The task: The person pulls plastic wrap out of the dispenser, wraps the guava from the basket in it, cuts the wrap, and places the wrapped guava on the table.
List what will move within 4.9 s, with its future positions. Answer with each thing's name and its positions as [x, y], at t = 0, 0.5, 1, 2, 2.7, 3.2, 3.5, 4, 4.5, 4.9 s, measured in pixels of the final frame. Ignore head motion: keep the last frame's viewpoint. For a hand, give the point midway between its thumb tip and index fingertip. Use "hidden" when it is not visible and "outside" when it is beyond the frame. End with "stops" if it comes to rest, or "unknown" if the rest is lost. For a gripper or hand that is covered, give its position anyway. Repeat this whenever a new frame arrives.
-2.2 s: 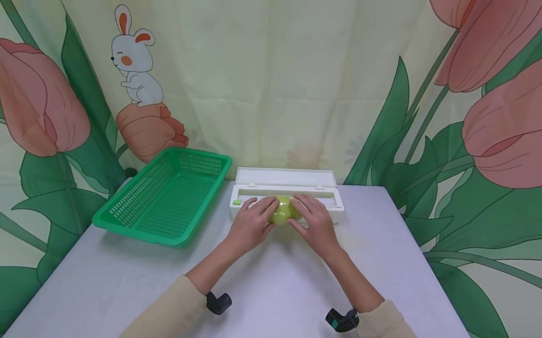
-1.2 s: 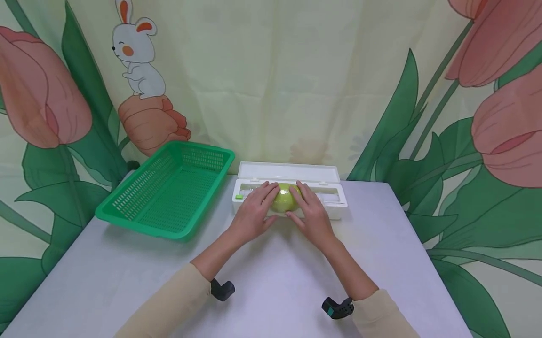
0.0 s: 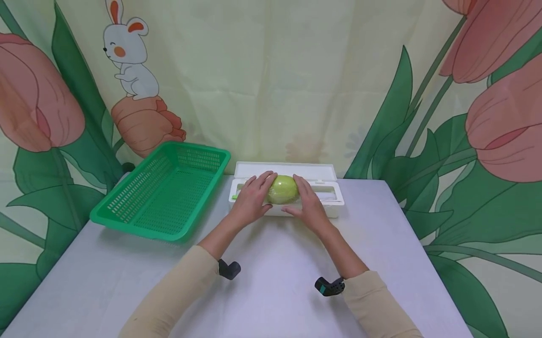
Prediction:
green guava: [282, 190] [282, 188] [281, 187] [281, 183] [281, 181] [281, 180] [281, 179] [282, 178] stops
left hand: [276, 191] [274, 189] [273, 188] [272, 185] [272, 183] [272, 182] stops
right hand: [290, 192] [291, 191] [293, 188] [295, 185] [295, 183] [295, 181] [295, 181] stops

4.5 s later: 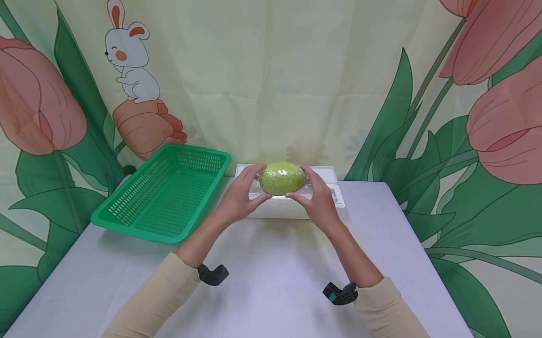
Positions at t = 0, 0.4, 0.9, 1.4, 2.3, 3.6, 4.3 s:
green guava: [282, 178] [283, 177] [283, 176] [285, 173] [287, 168] [288, 170] [289, 178]
right hand: [297, 181] [298, 180] [299, 178] [300, 176] [305, 171] [305, 174] [300, 180]

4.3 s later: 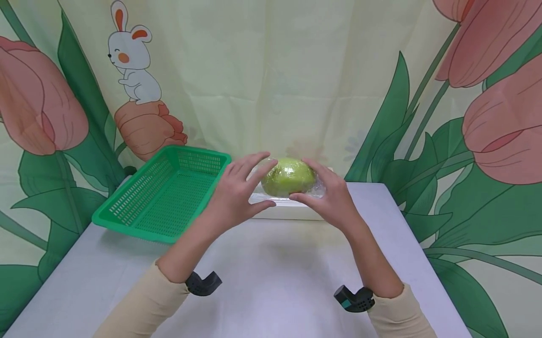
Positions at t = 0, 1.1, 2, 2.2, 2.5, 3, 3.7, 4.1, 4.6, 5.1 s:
green guava: [289, 177] [282, 189] [286, 198] [288, 200] [287, 199] [283, 197] stops
clear plastic wrap: [289, 183] [281, 193] [286, 199] [288, 200] [287, 199] [283, 197] stops
left hand: [277, 183] [279, 190] [281, 201] [281, 203] [281, 201] [279, 198] stops
right hand: [299, 179] [288, 194] [292, 196] [293, 195] [294, 196] [291, 201] [293, 198] stops

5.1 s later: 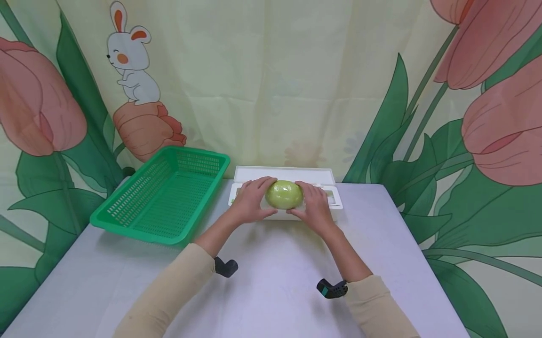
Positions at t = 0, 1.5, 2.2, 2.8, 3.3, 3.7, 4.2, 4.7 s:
green guava: [284, 194] [284, 188] [285, 186] [286, 184] [287, 182] [288, 180] [288, 177] [289, 174]
clear plastic wrap: [284, 195] [284, 190] [285, 189] [286, 187] [286, 185] [287, 184] stops
left hand: [278, 195] [277, 190] [276, 187] [275, 185] [276, 183] [276, 181] [276, 178] [277, 175]
right hand: [294, 197] [298, 190] [298, 188] [300, 186] [301, 184] [303, 182] [303, 180] [305, 177]

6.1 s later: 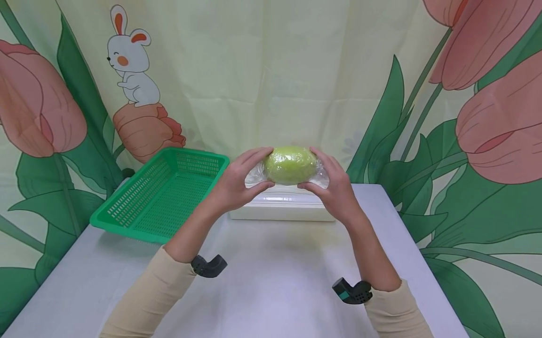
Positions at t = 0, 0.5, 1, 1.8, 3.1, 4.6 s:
green guava: [290, 165] [292, 163] [293, 161] [295, 161] [289, 182] [285, 215]
clear plastic wrap: [289, 175] [290, 173] [291, 172] [293, 172] [289, 187] [285, 212]
left hand: [276, 167] [276, 165] [276, 164] [277, 165] [284, 182] [284, 215]
right hand: [308, 168] [310, 166] [313, 164] [317, 165] [301, 186] [292, 215]

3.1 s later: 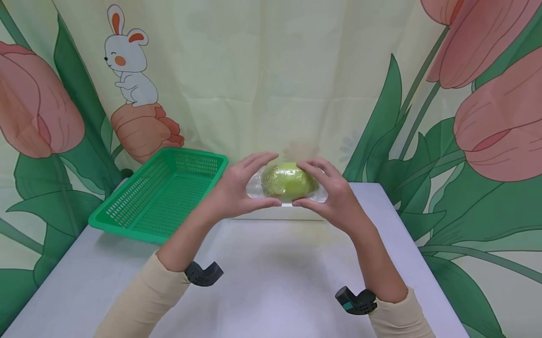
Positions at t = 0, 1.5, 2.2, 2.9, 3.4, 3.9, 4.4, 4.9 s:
green guava: [288, 181] [284, 214] [282, 223] [280, 228] [280, 231] [281, 234] [280, 237] [278, 246]
clear plastic wrap: [287, 186] [284, 211] [282, 219] [281, 222] [281, 225] [281, 226] [279, 230] [280, 236]
left hand: [283, 181] [283, 215] [281, 225] [280, 228] [278, 234] [279, 234] [271, 221] [258, 211]
right hand: [299, 185] [291, 215] [289, 224] [287, 229] [286, 232] [286, 234] [292, 229] [308, 217]

